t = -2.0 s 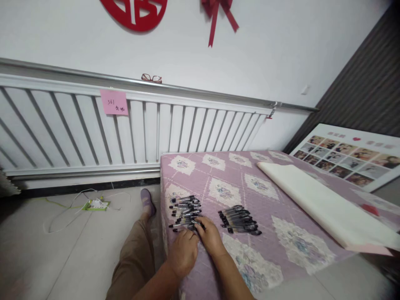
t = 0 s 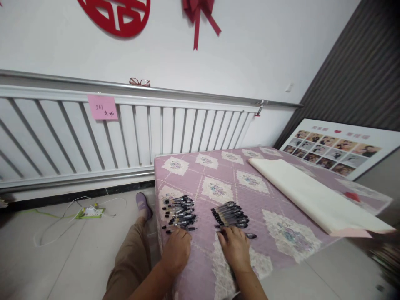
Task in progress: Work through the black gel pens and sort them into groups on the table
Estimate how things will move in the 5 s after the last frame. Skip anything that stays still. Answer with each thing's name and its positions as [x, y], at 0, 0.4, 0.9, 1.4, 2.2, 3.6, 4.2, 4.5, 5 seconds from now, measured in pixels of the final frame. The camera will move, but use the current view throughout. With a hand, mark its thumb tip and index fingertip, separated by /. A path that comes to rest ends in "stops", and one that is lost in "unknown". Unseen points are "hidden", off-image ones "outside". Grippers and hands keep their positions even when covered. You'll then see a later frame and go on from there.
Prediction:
black gel pen: [238, 234] [217, 244] [213, 246] [205, 247] [195, 246] [191, 243] stops
clear and black pen cap: [251, 236] [236, 248] stops
left hand: [186, 240]/[191, 243] [186, 241]/[191, 243] [187, 241]/[192, 242] [196, 250]/[196, 247] [196, 248]/[195, 246] [194, 244]/[193, 243] stops
right hand: [220, 232]/[222, 229] [204, 242]/[204, 241] [215, 246]/[214, 238] [209, 246]/[205, 239] [203, 246]/[201, 250] [203, 243]/[202, 249] [202, 239]/[206, 251] [203, 242]/[205, 250] [202, 238]/[206, 250]

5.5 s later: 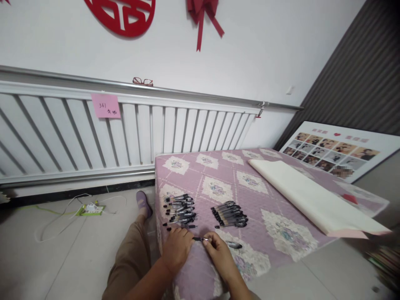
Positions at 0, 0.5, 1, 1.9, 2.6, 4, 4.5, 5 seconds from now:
black gel pen: [190, 238] [187, 237] [186, 236] [183, 231] stops
clear and black pen cap: [235, 245] [235, 245] [235, 245] [232, 242] [232, 247] [237, 236] hidden hidden
left hand: [192, 238]/[192, 240] [189, 237]/[191, 236] [189, 237]/[191, 236] [185, 231]/[187, 233] [191, 247]/[195, 248] stops
right hand: [204, 240]/[204, 241] [209, 235]/[208, 236] [205, 236]/[205, 235] [229, 242]/[227, 232] [225, 243]/[227, 244] [234, 234]/[232, 230] [239, 228]/[238, 224] [235, 232]/[232, 229]

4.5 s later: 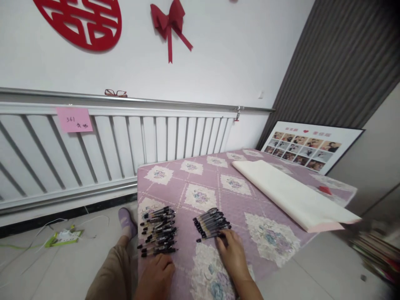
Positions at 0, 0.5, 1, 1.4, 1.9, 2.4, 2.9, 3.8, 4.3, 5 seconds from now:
black gel pen: [213, 237] [211, 239] [186, 261] [181, 264] [180, 266] [173, 265] stops
clear and black pen cap: hidden hidden hidden hidden [189, 262] [195, 250] [190, 241] stops
left hand: [166, 270]/[174, 271] [167, 268]/[175, 268] [169, 276]/[179, 259] [171, 272]/[177, 263] [173, 272]/[176, 270] [172, 269]/[178, 263] [170, 271]/[177, 264] [172, 271]/[175, 268] stops
right hand: [220, 237]/[219, 231] [217, 241]/[214, 238] [183, 264]/[181, 262] [184, 263]/[182, 259] [185, 264]/[185, 267] [193, 248]/[192, 247] [183, 258]/[186, 264] stops

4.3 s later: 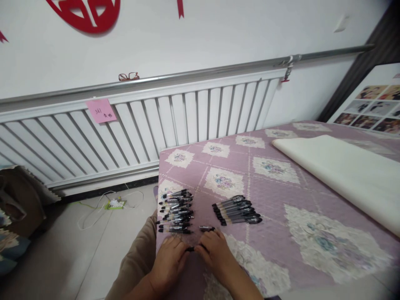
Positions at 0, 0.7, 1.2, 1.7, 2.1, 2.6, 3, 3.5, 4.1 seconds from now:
black gel pen: [184, 249] [184, 249] [184, 249] [181, 242] [178, 232] [176, 231] hidden hidden hidden
clear and black pen cap: [207, 228] [207, 228] [207, 228] [206, 229] [202, 231] [197, 219] [197, 213] stops
small silver pen tip: hidden hidden [207, 236] [202, 242] hidden hidden hidden [200, 220] [200, 220]
left hand: [186, 252]/[190, 250] [187, 252]/[191, 250] [187, 252]/[192, 249] [181, 244]/[189, 239] [179, 235]/[186, 231] [175, 232]/[174, 209] [177, 222]/[176, 203] [178, 217]/[177, 199] [184, 236]/[190, 221]
right hand: [197, 245]/[199, 250] [198, 245]/[201, 251] [207, 237]/[206, 236] [208, 241]/[206, 225] [205, 238]/[200, 229] [198, 223]/[194, 220] [202, 219]/[195, 213] [206, 217]/[199, 212] [238, 211]/[234, 209]

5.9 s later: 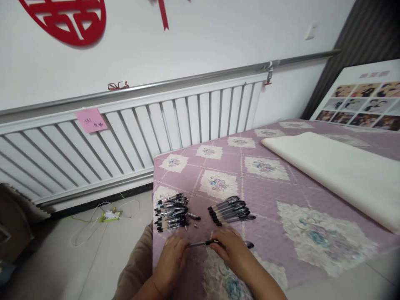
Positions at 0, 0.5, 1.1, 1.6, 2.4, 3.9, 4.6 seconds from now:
black gel pen: [199, 243] [189, 253] [185, 252] [185, 251] [188, 251] [183, 249] [182, 249]
clear and black pen cap: [246, 244] [246, 244] [246, 244] [246, 244] [246, 244] hidden [213, 240]
right hand: [211, 243]/[212, 245] [195, 258]/[197, 257] [197, 249]/[200, 255] [198, 247]/[200, 254] [196, 254]/[196, 243] [229, 237]/[224, 228] [214, 243]/[210, 240]

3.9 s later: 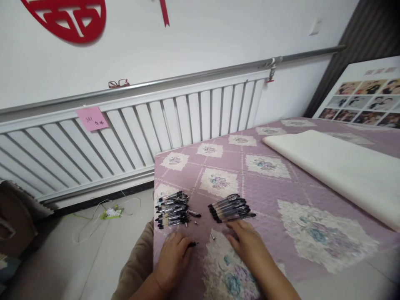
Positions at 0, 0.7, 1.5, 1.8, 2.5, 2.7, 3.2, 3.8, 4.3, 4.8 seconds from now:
black gel pen: [183, 245] [182, 245] [177, 236] [174, 229] stops
black gel pen: [239, 217] [239, 217] [239, 217] [239, 217] [239, 217] [239, 217] [239, 216] [233, 229] [197, 241] [198, 241]
clear and black pen cap: hidden [212, 237] [203, 229] [196, 221] hidden hidden hidden hidden hidden hidden
left hand: [189, 247]/[194, 244] [188, 248]/[194, 245] [186, 249]/[193, 240] [177, 243]/[180, 241] [175, 234]/[179, 237] [175, 229]/[178, 233] [178, 234]/[181, 238] [179, 237]/[182, 239] [185, 248]/[195, 237] [187, 245]/[191, 244]
right hand: [229, 234]/[224, 225] [213, 240]/[210, 237] [199, 229]/[196, 230] [190, 221]/[189, 222] [194, 220]/[190, 220] [209, 213]/[206, 212] [233, 222]/[231, 218] [236, 229]/[230, 222] [202, 240]/[201, 243] [209, 244]/[206, 238]

